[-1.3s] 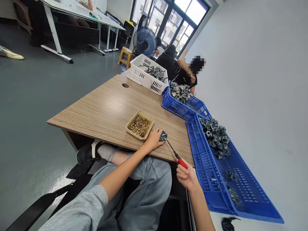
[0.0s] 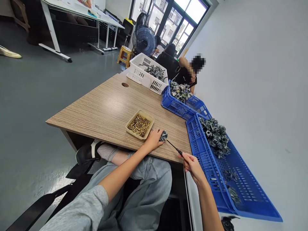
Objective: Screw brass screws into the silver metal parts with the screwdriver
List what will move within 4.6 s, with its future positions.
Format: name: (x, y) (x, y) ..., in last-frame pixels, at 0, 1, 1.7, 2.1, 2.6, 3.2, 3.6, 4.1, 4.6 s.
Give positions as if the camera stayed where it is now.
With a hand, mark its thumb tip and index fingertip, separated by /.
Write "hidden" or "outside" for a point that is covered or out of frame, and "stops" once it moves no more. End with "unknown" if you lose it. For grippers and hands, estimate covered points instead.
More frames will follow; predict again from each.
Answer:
right hand: (182, 153)/(179, 158) (182, 153)/(179, 159) (178, 158)/(178, 158) (180, 155)/(175, 162) (179, 159)/(180, 163) (181, 157)/(179, 161) (180, 157)/(179, 162) (179, 157)/(178, 162) (183, 155)/(179, 162)

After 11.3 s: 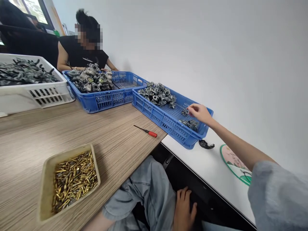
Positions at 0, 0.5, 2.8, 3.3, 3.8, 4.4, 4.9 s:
silver metal part: (185, 112) (185, 112) (111, 160) (113, 157) stops
right hand: (187, 109)/(186, 111) (182, 110)/(184, 108) (115, 171)/(110, 158) (107, 163)/(112, 145) (148, 134)/(149, 127) (149, 135)/(149, 130) (149, 136)/(149, 130)

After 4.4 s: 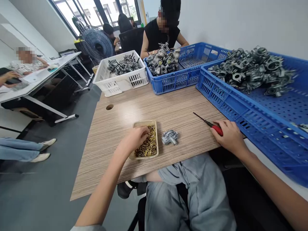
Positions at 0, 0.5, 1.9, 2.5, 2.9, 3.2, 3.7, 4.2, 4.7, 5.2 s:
left hand: (145, 134)/(149, 135) (148, 134)/(150, 136) (136, 134)/(139, 134) (136, 135)/(139, 134) (135, 135)/(140, 131) (135, 135)/(139, 133) (138, 130)/(142, 128) stops

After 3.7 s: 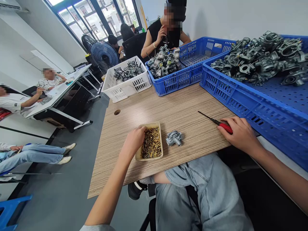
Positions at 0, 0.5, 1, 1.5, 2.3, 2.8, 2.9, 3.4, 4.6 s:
left hand: (143, 132)/(147, 130) (142, 132)/(147, 131) (143, 132)/(147, 131) (143, 131)/(147, 130) (147, 134)/(152, 130) (145, 143)/(149, 144) (145, 144)/(149, 146) (144, 152)/(147, 155) (142, 148)/(145, 149)

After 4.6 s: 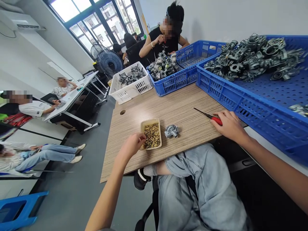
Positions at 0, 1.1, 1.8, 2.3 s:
left hand: (144, 140)/(146, 141) (149, 140)/(151, 141) (145, 136)/(148, 136) (153, 132)/(156, 132)

